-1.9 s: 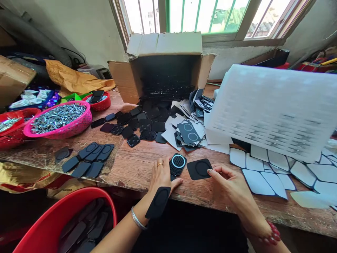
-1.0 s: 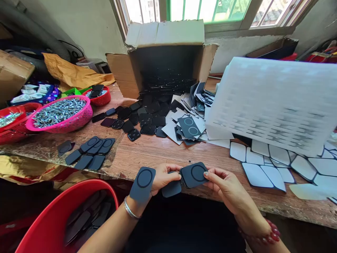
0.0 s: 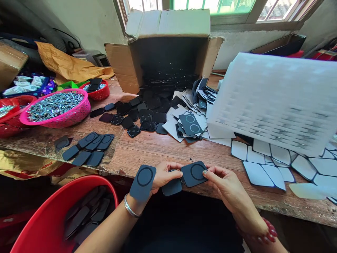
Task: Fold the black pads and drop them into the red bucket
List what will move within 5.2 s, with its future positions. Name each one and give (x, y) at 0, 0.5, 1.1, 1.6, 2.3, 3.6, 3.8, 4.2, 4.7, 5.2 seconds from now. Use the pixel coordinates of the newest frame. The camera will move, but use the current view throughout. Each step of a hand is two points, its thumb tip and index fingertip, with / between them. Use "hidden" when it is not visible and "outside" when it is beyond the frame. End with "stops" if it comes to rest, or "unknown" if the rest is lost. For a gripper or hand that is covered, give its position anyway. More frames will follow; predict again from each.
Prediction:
black hinged pad: hidden hidden hidden hidden hidden (124, 123) (130, 131) (148, 155) (154, 166) (154, 157)
left hand: (186, 176)/(190, 173) (184, 176)/(188, 172) (185, 177)/(187, 174) (185, 177)/(191, 174) (188, 186)/(191, 176) (145, 131)/(138, 123) unknown
right hand: (201, 170)/(210, 180) (201, 171)/(207, 181) (200, 172)/(204, 181) (199, 172)/(205, 183) (195, 167)/(196, 165) (185, 171)/(184, 170) (187, 171)/(184, 171) (187, 171)/(184, 171) (186, 171)/(184, 171) (185, 152)/(182, 153)

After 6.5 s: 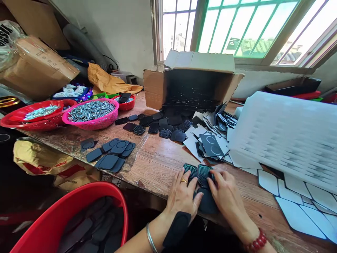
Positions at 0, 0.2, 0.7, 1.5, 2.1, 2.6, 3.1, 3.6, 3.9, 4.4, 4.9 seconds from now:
black hinged pad: (190, 179) (195, 179) (198, 190) stops
black hinged pad: (206, 188) (210, 191) (218, 193) (215, 195) stops
black hinged pad: hidden hidden (182, 135) (182, 174) (203, 187) stops
black hinged pad: hidden hidden hidden hidden hidden (169, 130) (164, 131) (157, 171) (164, 170) (165, 167) (161, 172)
black hinged pad: hidden hidden hidden hidden hidden hidden (179, 143) (179, 143) (179, 143) (183, 148) (179, 180)
left hand: (200, 193)/(196, 178) (204, 195)/(200, 179) (179, 140)/(179, 132) (179, 180)/(183, 167) (169, 142)/(173, 135) (166, 138)/(168, 131) (160, 139)/(164, 139) (156, 168)/(161, 162) (167, 173)/(171, 165) (166, 171)/(171, 164) (211, 206)/(212, 189)
right hand: (210, 177)/(209, 170) (213, 183)/(206, 173) (219, 184)/(217, 168) (206, 185)/(206, 170) (205, 188)/(205, 173) (205, 187)/(204, 173) (204, 187)/(204, 173) (206, 187)/(205, 173) (186, 162)/(186, 158) (181, 151)/(186, 143) (227, 196)/(232, 184)

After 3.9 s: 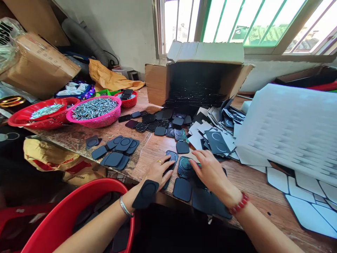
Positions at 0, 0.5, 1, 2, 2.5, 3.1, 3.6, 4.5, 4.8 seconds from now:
black hinged pad: (181, 141) (187, 145) (183, 177) stops
small white glue bottle: outside outside outside outside (286, 192) (274, 176) (267, 173) (263, 168) (268, 169)
left hand: (171, 171)/(175, 162) (170, 168)/(175, 161) (217, 203)/(218, 187) (246, 215)/(246, 194) (252, 216)/(246, 193) stops
right hand: (191, 159)/(190, 155) (186, 149)/(190, 140) (233, 193)/(239, 182) outside (285, 194)/(279, 188) (275, 170)/(268, 176) (264, 166)/(260, 172) (257, 162)/(258, 167) (263, 165)/(263, 170)

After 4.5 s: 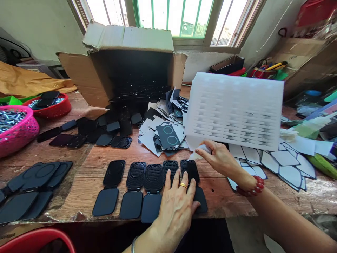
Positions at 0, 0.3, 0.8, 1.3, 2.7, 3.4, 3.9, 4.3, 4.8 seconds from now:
small white glue bottle: (201, 153) (205, 153) (206, 164) (195, 153) (183, 155) (171, 159) (188, 156) (169, 158) (166, 159)
left hand: (199, 199)/(195, 179) (199, 200)/(195, 180) (198, 201)/(195, 180) (197, 200)/(194, 179) (177, 204)/(172, 185) (178, 203)/(172, 185) (174, 204)/(169, 183) (161, 207)/(157, 188) (161, 207)/(157, 188)
right hand: (196, 148)/(199, 152) (201, 150)/(203, 154) (199, 160)/(207, 167) (190, 150)/(197, 154) (179, 149)/(185, 154) (167, 156)/(175, 161) (185, 148)/(195, 154) (165, 152)/(172, 158) (162, 156)/(169, 160)

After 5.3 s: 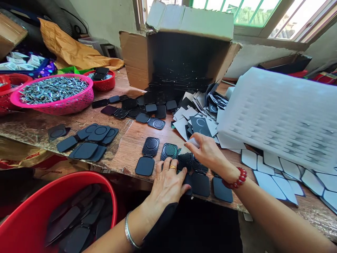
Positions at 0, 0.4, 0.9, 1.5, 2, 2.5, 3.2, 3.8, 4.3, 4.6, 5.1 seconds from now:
small white glue bottle: (192, 144) (206, 143) (187, 138) (184, 138) (173, 133) (187, 137) (164, 127) (155, 134) (149, 125) (164, 127) (220, 158)
left hand: (187, 186)/(186, 169) (188, 185)/(186, 169) (170, 177)/(170, 163) (170, 177)/(170, 163) (170, 176)/(169, 164) (169, 176)/(169, 161) (153, 168)/(153, 155) (153, 169)/(153, 156) (153, 168)/(153, 156) (153, 169)/(153, 156) (149, 163)/(152, 156)
right hand: (187, 142)/(193, 147) (202, 138)/(210, 145) (183, 134)/(189, 140) (180, 139)/(186, 143) (169, 134)/(172, 137) (184, 132)/(192, 138) (161, 125)/(169, 131) (155, 133)/(162, 136) (150, 126)/(155, 128) (162, 127)/(169, 131) (222, 164)/(219, 159)

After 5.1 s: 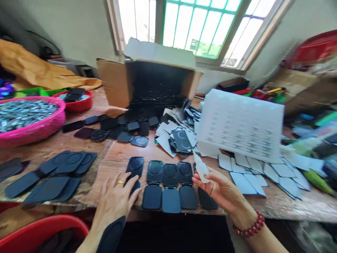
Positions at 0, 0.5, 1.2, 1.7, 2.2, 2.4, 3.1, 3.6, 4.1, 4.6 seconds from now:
small white glue bottle: (201, 169) (291, 190) stops
thin white ring: hidden hidden hidden hidden (216, 165) (208, 168) (203, 169) (204, 169) (204, 169) hidden
thin white ring: hidden hidden hidden hidden hidden hidden hidden hidden (199, 161) (186, 169)
right hand: (204, 174)/(202, 169) (279, 188)/(287, 190) (255, 158)/(248, 157) (241, 145)/(238, 147) (218, 160)/(216, 162) (210, 162)/(207, 164) (209, 164)/(207, 164) (215, 143)/(211, 141) (204, 153)/(201, 155) (190, 163)/(185, 166)

